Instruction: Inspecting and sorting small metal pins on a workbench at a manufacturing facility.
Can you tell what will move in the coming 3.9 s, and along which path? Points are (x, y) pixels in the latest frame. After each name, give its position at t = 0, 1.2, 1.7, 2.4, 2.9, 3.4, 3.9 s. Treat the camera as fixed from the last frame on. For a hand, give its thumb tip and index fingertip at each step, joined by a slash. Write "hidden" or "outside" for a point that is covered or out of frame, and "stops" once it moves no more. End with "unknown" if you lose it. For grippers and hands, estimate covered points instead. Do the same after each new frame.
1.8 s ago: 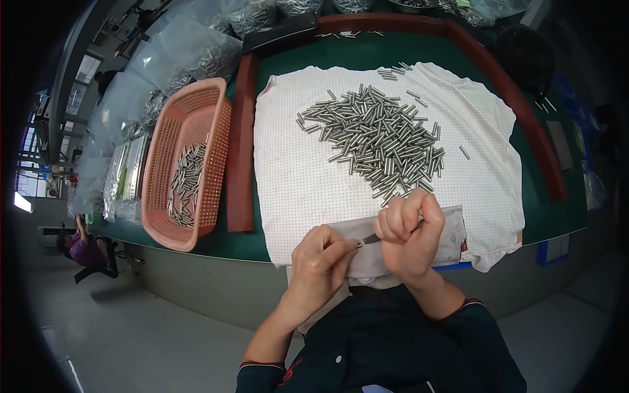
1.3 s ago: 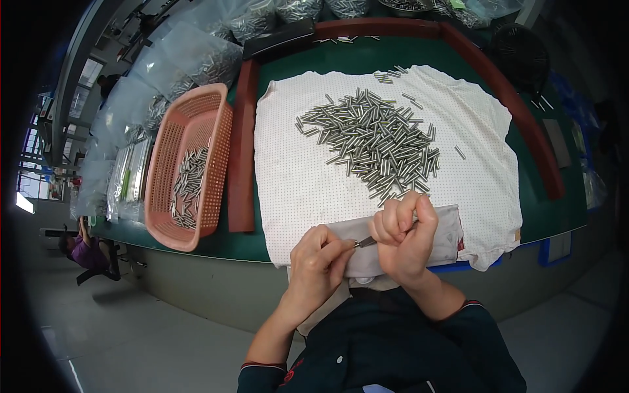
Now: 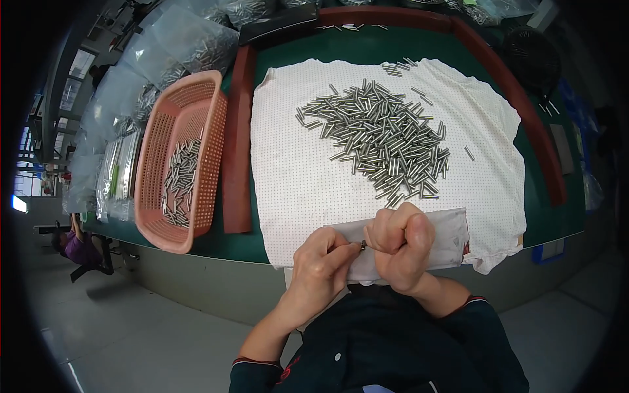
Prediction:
flat metal scraper tool: (367, 244) (430, 237) stops
small metal pins: (361, 247) (323, 216) hidden hidden hidden hidden hidden
small metal pins: hidden hidden hidden hidden hidden (342, 174) (340, 207)
left hand: (348, 256)/(353, 247) (315, 219)/(321, 204) (222, 230)/(215, 212) (303, 177)/(304, 171) (344, 170)/(340, 165) (333, 181)/(334, 172) (331, 214)/(334, 206)
right hand: (415, 217)/(393, 245) (488, 193)/(478, 222) unknown

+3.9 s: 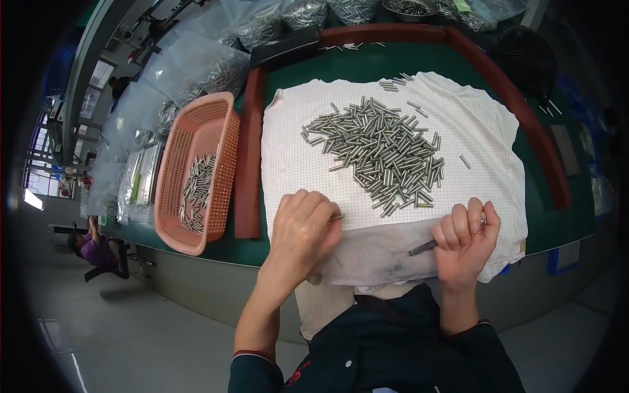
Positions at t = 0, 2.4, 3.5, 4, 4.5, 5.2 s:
flat metal scraper tool: (425, 248) (428, 246) (377, 254) (361, 249) hidden hidden
small metal pins: (339, 217) (319, 218) (347, 250) (351, 252) stops
left hand: (331, 223)/(333, 216) (309, 220)/(318, 209) (335, 267)/(341, 254) (344, 263)/(342, 250) (344, 261)/(344, 253) (344, 259)/(346, 254)
right hand: (484, 203)/(473, 232) (482, 195)/(474, 225) (437, 204)/(420, 238) (417, 216)/(396, 243) unknown

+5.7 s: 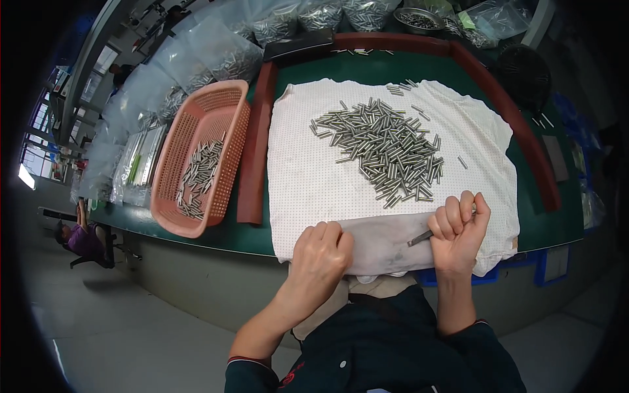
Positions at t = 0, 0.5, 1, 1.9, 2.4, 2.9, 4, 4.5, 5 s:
small metal pins: (343, 232) (328, 221) hidden hidden hidden hidden hidden hidden hidden
small metal pins: hidden hidden hidden hidden (329, 156) (333, 154) (330, 165) (312, 162) (327, 180)
left hand: (338, 248)/(337, 246) (321, 224)/(331, 213) (281, 208)/(297, 212) (328, 144)/(322, 141) (323, 161)/(320, 155) (324, 159)/(323, 153) (322, 172)/(328, 165) (304, 161)/(305, 156) (319, 185)/(317, 179)

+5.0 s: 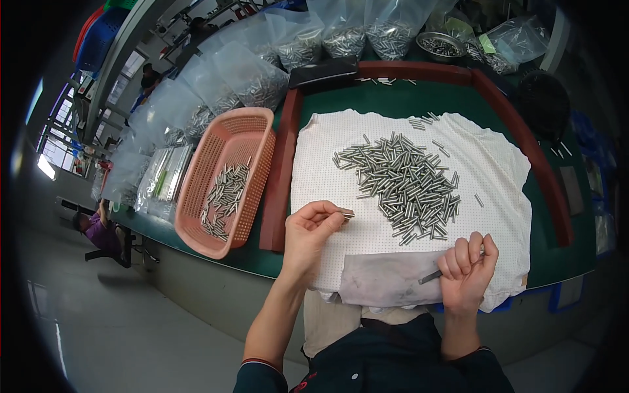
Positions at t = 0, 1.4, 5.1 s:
flat metal scraper tool: (431, 277) (374, 278) hidden
small metal pins: (347, 213) (368, 279) hidden
left hand: (338, 218)/(337, 212) (361, 286)/(358, 278) (348, 204)/(350, 191)
right hand: (485, 234)/(474, 260) (427, 249)/(403, 275) unknown

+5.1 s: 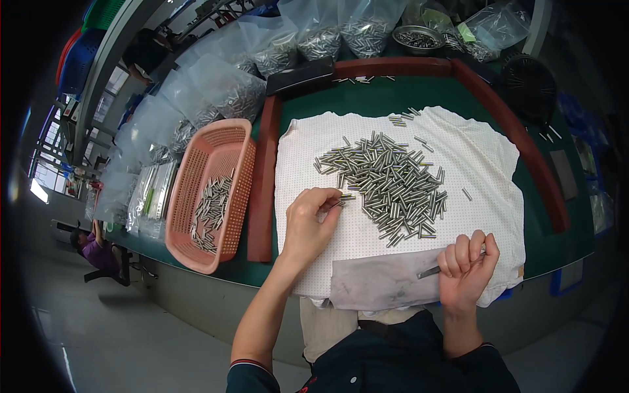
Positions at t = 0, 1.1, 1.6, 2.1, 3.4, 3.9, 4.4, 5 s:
flat metal scraper tool: hidden (429, 277) (369, 281) hidden (429, 270) (430, 270) (428, 274) (427, 275)
small metal pins: (345, 198) (353, 282) (352, 280) (352, 279) (346, 271) (319, 250) hidden hidden
left hand: (334, 209)/(335, 196) (344, 288)/(346, 280) (342, 286)/(345, 277) (344, 285)/(342, 279) (342, 275)/(342, 270) (309, 252)/(319, 238) (211, 237)/(200, 226) (346, 205)/(346, 198)

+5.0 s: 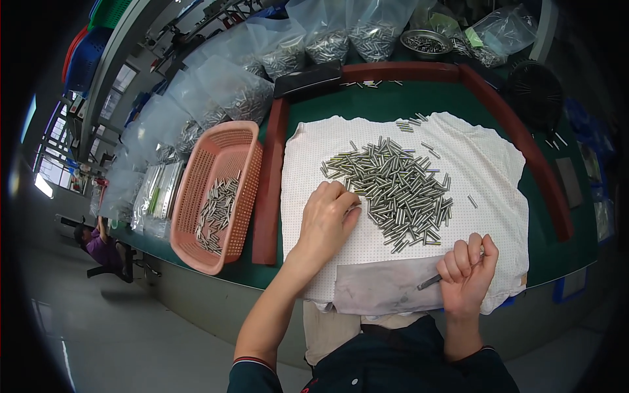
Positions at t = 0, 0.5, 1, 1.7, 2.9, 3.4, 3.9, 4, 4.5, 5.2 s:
flat metal scraper tool: (430, 282) (430, 283) hidden hidden (430, 284) (430, 281) (372, 287) (367, 285) (361, 281) hidden
left hand: (352, 210)/(351, 203) (342, 211)/(339, 209) (335, 192)/(334, 186) (342, 220)/(340, 214) (336, 204)/(342, 199) (337, 285)/(344, 279) (350, 292)/(351, 283) stops

